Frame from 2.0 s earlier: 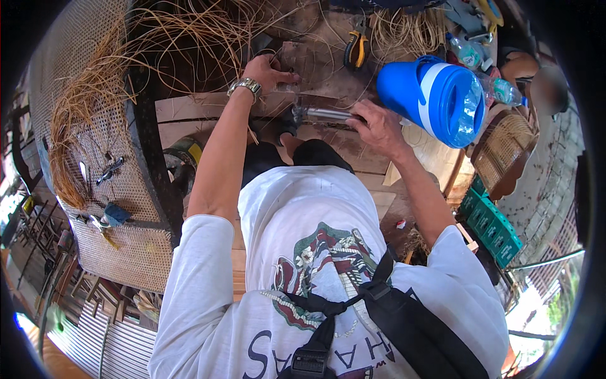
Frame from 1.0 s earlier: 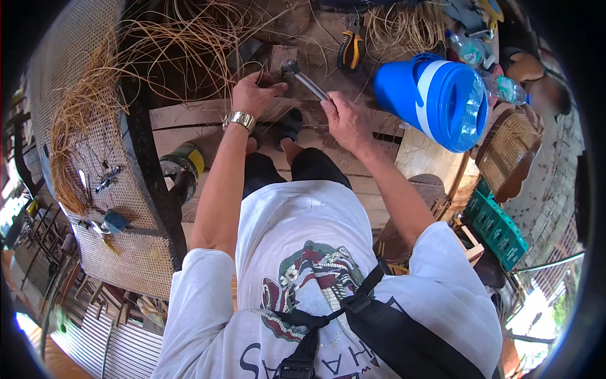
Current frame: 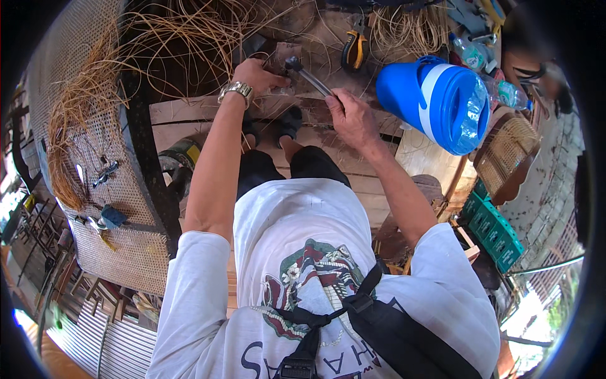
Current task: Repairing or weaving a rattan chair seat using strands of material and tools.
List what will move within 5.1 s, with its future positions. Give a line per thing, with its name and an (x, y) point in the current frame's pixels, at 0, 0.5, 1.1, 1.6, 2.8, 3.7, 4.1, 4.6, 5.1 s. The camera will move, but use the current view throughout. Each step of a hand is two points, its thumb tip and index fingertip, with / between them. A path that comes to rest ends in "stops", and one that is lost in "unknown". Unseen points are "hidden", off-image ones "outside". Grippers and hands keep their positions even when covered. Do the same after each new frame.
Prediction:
metal hammer: (322, 87) (340, 91) (349, 122) (345, 115) (345, 102) (334, 125) (333, 119) (329, 115) (337, 125)
small knife: hidden hidden hidden hidden (260, 74) (272, 69) stops
left hand: (289, 83)/(267, 78) (290, 83)/(274, 77) (288, 84)/(283, 72) (288, 83)/(280, 73) (289, 87)/(273, 83) (291, 83)/(288, 70) stops
right hand: (330, 98)/(334, 93) (348, 110)/(349, 106) (356, 138)/(358, 132) (351, 132)/(353, 126) (346, 117)/(346, 117) (348, 134)/(351, 126) (348, 124)/(350, 114) (347, 121)/(349, 112) (351, 135)/(356, 127)

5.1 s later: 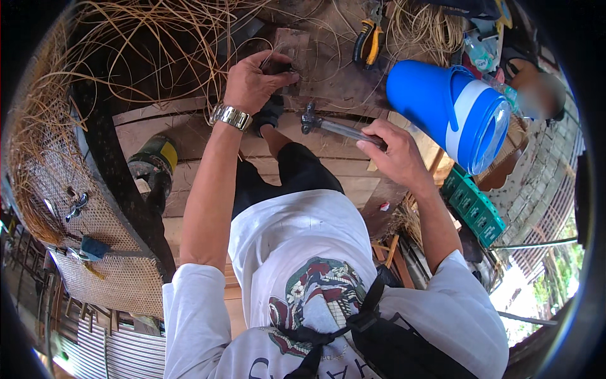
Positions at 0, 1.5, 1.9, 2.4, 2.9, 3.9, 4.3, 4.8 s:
metal hammer: (347, 132) (342, 114) (349, 101) (332, 81) (331, 83) (329, 25) outside outside
small knife: (266, 61) (270, 55) hidden hidden hidden hidden (160, 152) (188, 35)
single rattan strand: hidden hidden hidden hidden hidden (129, 207) (210, 122) (284, 113)
left hand: (293, 80)/(285, 63) (294, 77)/(287, 61) (297, 77)/(269, 64) (288, 79)/(260, 69) (294, 82)/(261, 74) (137, 212)/(150, 208) (194, 144)/(198, 120) (239, 25)/(238, 29)
right hand: (364, 144)/(369, 134) (364, 124)/(369, 112) (355, 124)/(358, 116) (339, 100)/(344, 89) (342, 99)/(345, 82) (340, 40)/(343, 28) (273, 80)/(264, 66) (313, 152)/(312, 156)

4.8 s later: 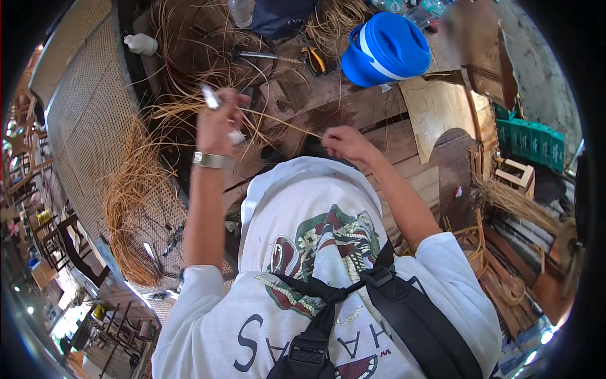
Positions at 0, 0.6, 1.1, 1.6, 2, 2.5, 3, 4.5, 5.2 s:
small knife: (214, 102) (62, 82) (259, 112) (254, 75) (258, 81) (264, 90) (255, 77) (270, 103) (271, 102)
single rattan strand: (282, 122) (292, 123) (276, 114) (267, 116) (255, 128) (283, 114) (272, 91) (283, 106) (291, 121)
left hand: (230, 90)/(232, 93) (72, 66)/(67, 73) (276, 116)/(278, 118) (259, 86)/(264, 84) (212, 145)/(204, 140) (277, 99)/(277, 100) (266, 80)/(261, 81) (268, 103)/(267, 102) (267, 103)/(267, 103)
right hand: (325, 143)/(328, 148) (315, 141)/(315, 146) (287, 130)/(282, 128) (282, 131)/(277, 129) (270, 136)/(270, 137) (288, 132)/(290, 132) (281, 110)/(284, 108) (286, 115)/(292, 123) (303, 147)/(307, 157)

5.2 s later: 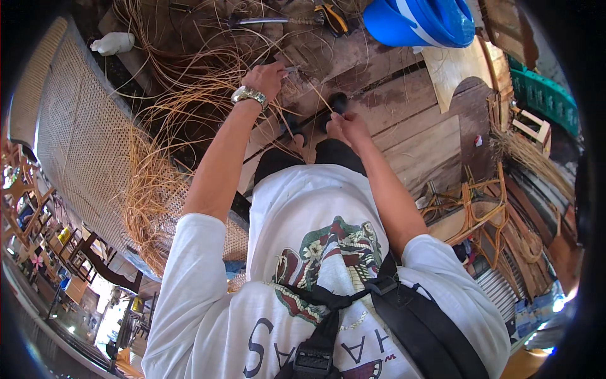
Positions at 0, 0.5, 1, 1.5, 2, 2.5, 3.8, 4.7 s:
small knife: (288, 70) (290, 68) (293, 67) (286, 68) (290, 67) (282, 68) (325, 132) (64, 56)
single rattan strand: (312, 87) (308, 75) (325, 93) (306, 78) (315, 85) (316, 99) (366, 126) (270, 104)
left hand: (284, 72)/(283, 71) (286, 72)/(284, 70) (283, 73)/(282, 71) (282, 72)/(281, 71) (285, 71)/(280, 70) (283, 74)/(282, 72) (341, 136)/(338, 142) (79, 63)/(74, 58)
right hand: (330, 115)/(336, 125) (312, 84)/(319, 95) (351, 137)/(361, 126) (315, 84)/(321, 92) (327, 103)/(330, 111) (344, 145)/(360, 126) (380, 126)/(379, 125) (307, 113)/(311, 115)

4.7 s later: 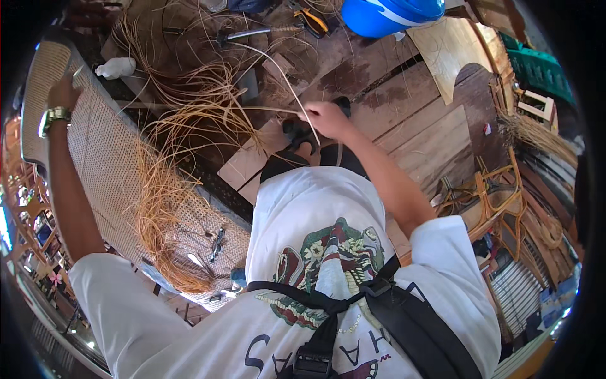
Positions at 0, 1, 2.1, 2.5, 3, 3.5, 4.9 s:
small knife: (75, 76) hidden (265, 58) (262, 56) (264, 51) (265, 49) (286, 77)
single rattan strand: (265, 109) (302, 75) (300, 80) (298, 79) (290, 71) (288, 70) (336, 115)
left hand: (89, 83)/(84, 78) (283, 81)/(294, 70) (283, 57)/(280, 58) (281, 56)/(277, 56) (274, 51)/(271, 53) (274, 51)/(267, 52) (284, 80)/(281, 80)
right hand: (302, 115)/(308, 118) (308, 80)/(311, 83) (307, 94)/(312, 92) (309, 97)/(313, 91) (308, 99)/(307, 89) (310, 97)/(309, 85) (388, 203)/(392, 201)

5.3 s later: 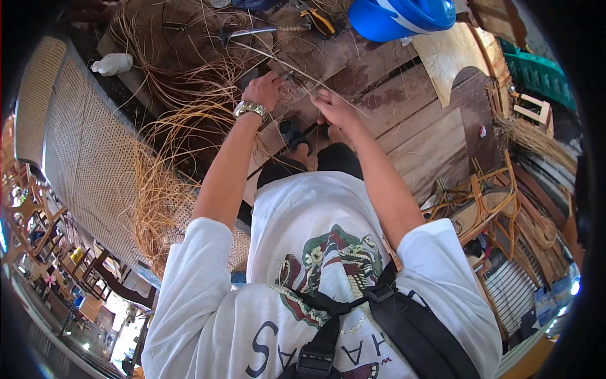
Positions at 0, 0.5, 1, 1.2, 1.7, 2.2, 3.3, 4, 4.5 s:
small knife: (283, 77) (279, 77) (282, 166) (284, 203) (288, 278) (299, 307) (309, 290) (356, 318) (329, 310)
single rattan strand: (305, 87) (336, 130) (338, 123) (314, 135) (317, 214) (320, 243) (293, 290) (337, 303) (326, 299)
left hand: (279, 80)/(274, 81) (281, 79)/(279, 78) (294, 107)/(283, 108) (312, 148)/(310, 143) (293, 268)/(292, 270) (305, 297)/(306, 300) (303, 287)/(302, 281) (348, 320)/(345, 316) (320, 309)/(320, 304)
right hand: (314, 95)/(317, 98) (382, 182)/(386, 183) (379, 145)/(379, 144) (334, 146)/(334, 145) (348, 144)/(355, 140) (339, 162)/(342, 155) (282, 298)/(284, 295) (238, 276)/(230, 276) (233, 270)/(221, 269)

